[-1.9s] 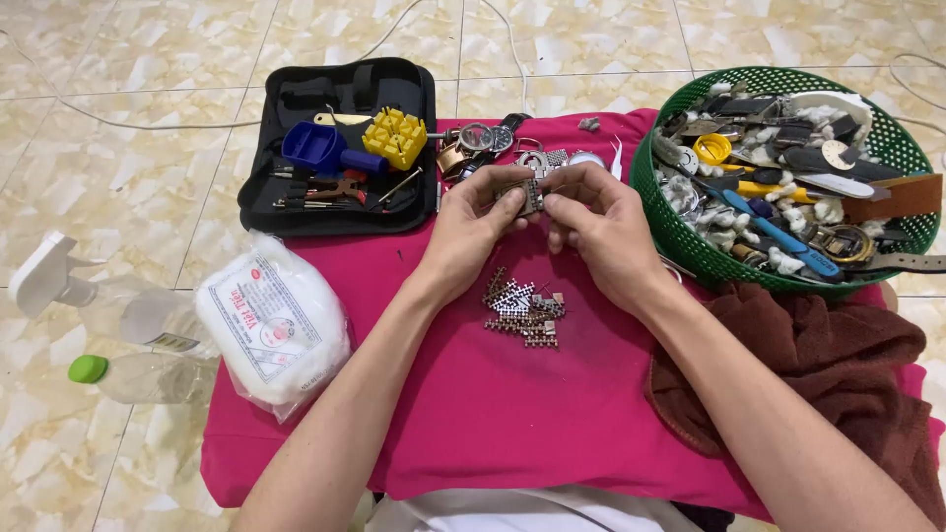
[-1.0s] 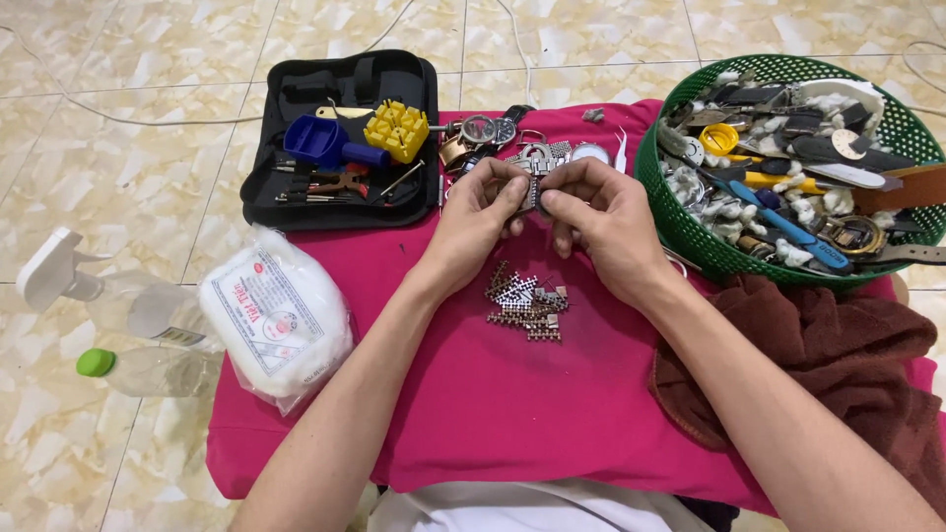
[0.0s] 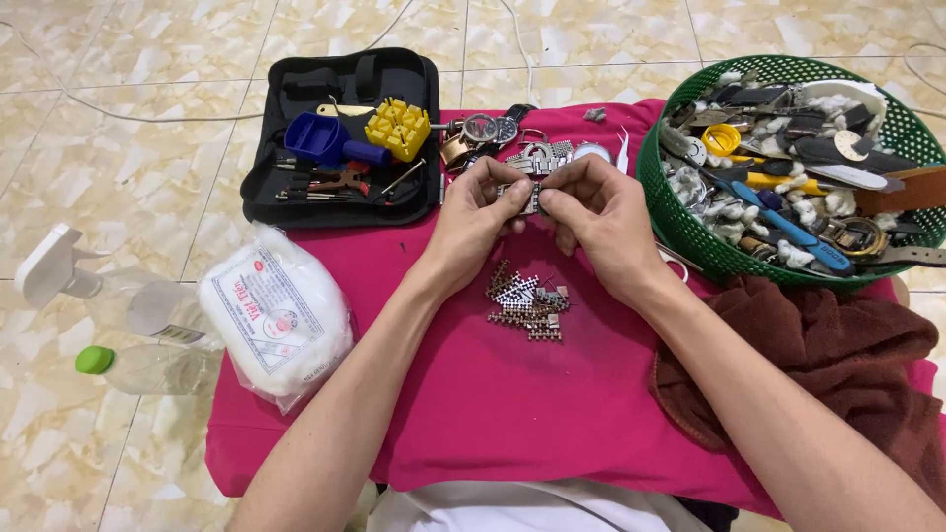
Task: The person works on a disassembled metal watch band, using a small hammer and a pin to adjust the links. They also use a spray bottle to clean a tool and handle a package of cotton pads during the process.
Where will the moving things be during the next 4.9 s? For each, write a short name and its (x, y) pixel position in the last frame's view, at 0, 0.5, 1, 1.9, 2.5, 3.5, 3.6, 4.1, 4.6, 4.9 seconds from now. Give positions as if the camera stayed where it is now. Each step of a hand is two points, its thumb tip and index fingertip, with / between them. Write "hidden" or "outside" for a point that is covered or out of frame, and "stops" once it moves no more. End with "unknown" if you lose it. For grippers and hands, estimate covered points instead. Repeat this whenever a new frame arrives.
right hand: (548, 198)/(548, 184) (552, 194)/(555, 183) (552, 193)/(554, 181) (551, 195)/(554, 183) (546, 202)/(549, 190) (567, 191)/(574, 177) (569, 195)/(576, 174) (547, 205)/(549, 192) (550, 199)/(550, 212) (546, 202)/(546, 218)

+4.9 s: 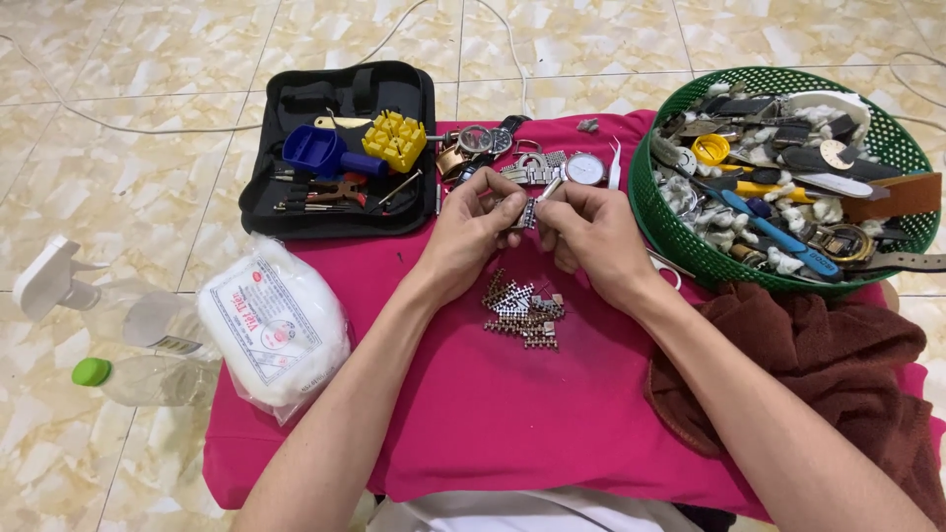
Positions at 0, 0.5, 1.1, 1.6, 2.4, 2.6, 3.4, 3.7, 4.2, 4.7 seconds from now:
left hand: (523, 197)/(523, 193) (526, 198)/(528, 194) (530, 192)/(531, 178) (532, 199)/(537, 174) (523, 187)/(528, 180) stops

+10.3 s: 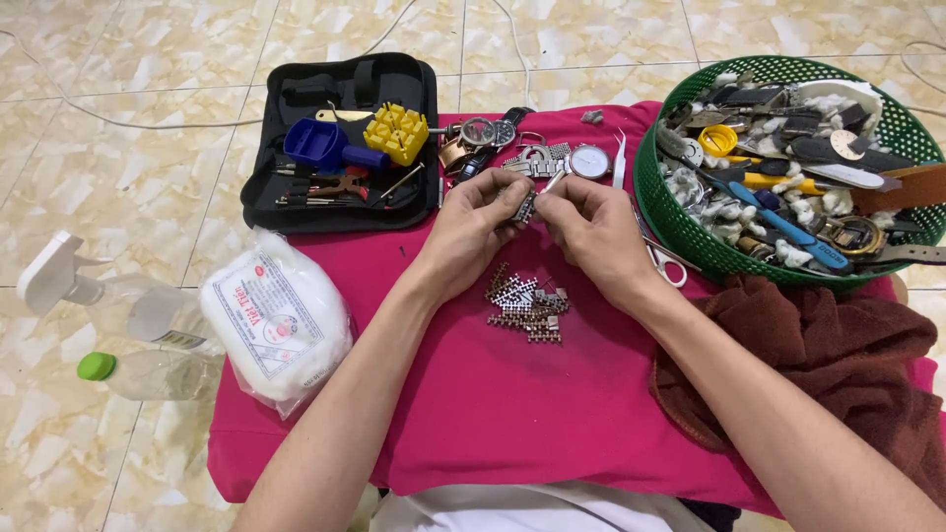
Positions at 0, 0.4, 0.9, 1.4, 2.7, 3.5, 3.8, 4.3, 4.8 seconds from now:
right hand: (541, 200)/(540, 218) (547, 197)/(546, 218) (544, 204)/(546, 225) (540, 203)/(542, 227) (537, 204)/(538, 225) (522, 223)/(528, 244) (530, 221)/(529, 239) (525, 218)/(529, 239) (528, 210)/(535, 234)

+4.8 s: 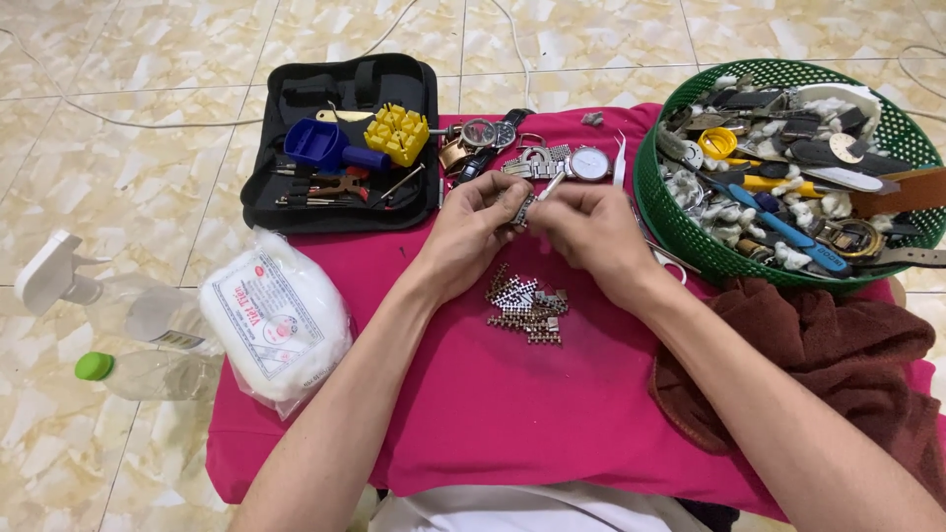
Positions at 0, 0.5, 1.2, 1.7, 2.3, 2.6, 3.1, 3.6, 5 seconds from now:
rectangular metal watch case: (522, 211) (524, 211) (524, 212) (526, 213) (523, 212) (522, 199) (528, 196) (530, 206) (499, 199)
small black sandpaper strip: hidden hidden hidden hidden hidden hidden (550, 177) (553, 184) (527, 260)
left hand: (527, 182)/(533, 184) (528, 185)/(534, 187) (529, 185)/(535, 188) (531, 185)/(537, 188) (528, 184)/(534, 188) (517, 173)/(527, 174) (523, 182)/(530, 174) (531, 191)/(535, 180) (506, 187)/(513, 179)
right hand: (530, 212)/(536, 235) (538, 203)/(539, 224) (532, 212)/(535, 236) (542, 201)/(542, 221) (532, 215)/(537, 236) (557, 195)/(549, 215) (562, 191)/(557, 176) (563, 191)/(570, 175) (608, 217)/(602, 204)

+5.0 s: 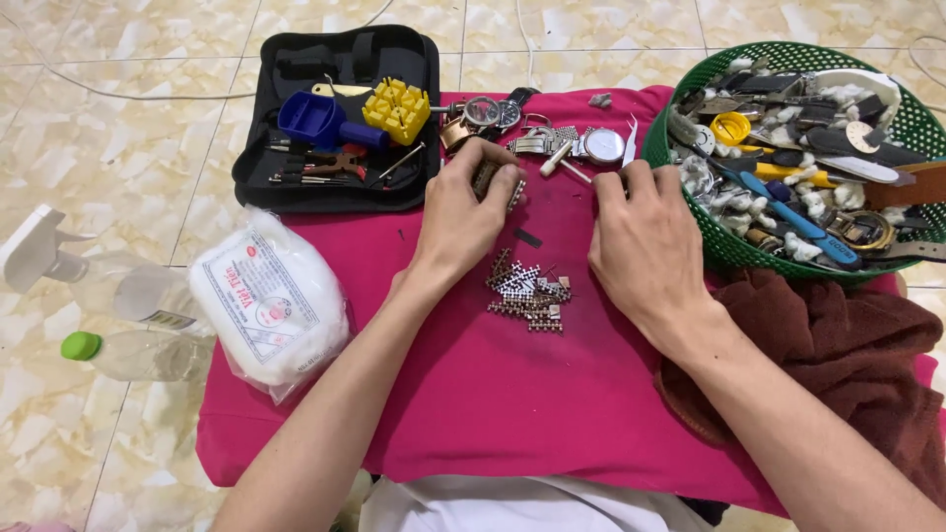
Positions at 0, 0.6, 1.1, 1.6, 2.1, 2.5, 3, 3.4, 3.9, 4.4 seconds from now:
rectangular metal watch case: (500, 185) (511, 215) (501, 222) (491, 230) stops
curved metal tweezers: (630, 145) (618, 141) (613, 157) (531, 179) (347, 224) (310, 237) (319, 246) (343, 222) (382, 191) (373, 205)
plastic pack of white cotton: (269, 303) (269, 303) (269, 303) (269, 303) (287, 315) (307, 308) (309, 307) (314, 303) (308, 306) (303, 309)
small tuft of white cotton: hidden hidden hidden hidden hidden hidden hidden (347, 205) (390, 181) (374, 189)
left hand: (506, 172)/(514, 165) (538, 204)/(535, 200) (526, 179)/(531, 198) (452, 202)/(470, 189) (282, 242)/(249, 221) (354, 267)/(278, 215) (364, 273)/(308, 232) (367, 274)/(314, 241) (366, 279)/(317, 243) (388, 207)/(375, 153)
right hand: (611, 205)/(604, 192) (608, 192)/(615, 183) (619, 218)/(609, 184) (558, 200)/(555, 179) (406, 233)/(393, 217) (375, 243)/(372, 226) (381, 251)/(374, 232) (397, 225)/(394, 223) (432, 203)/(425, 201) (419, 213)/(412, 211)

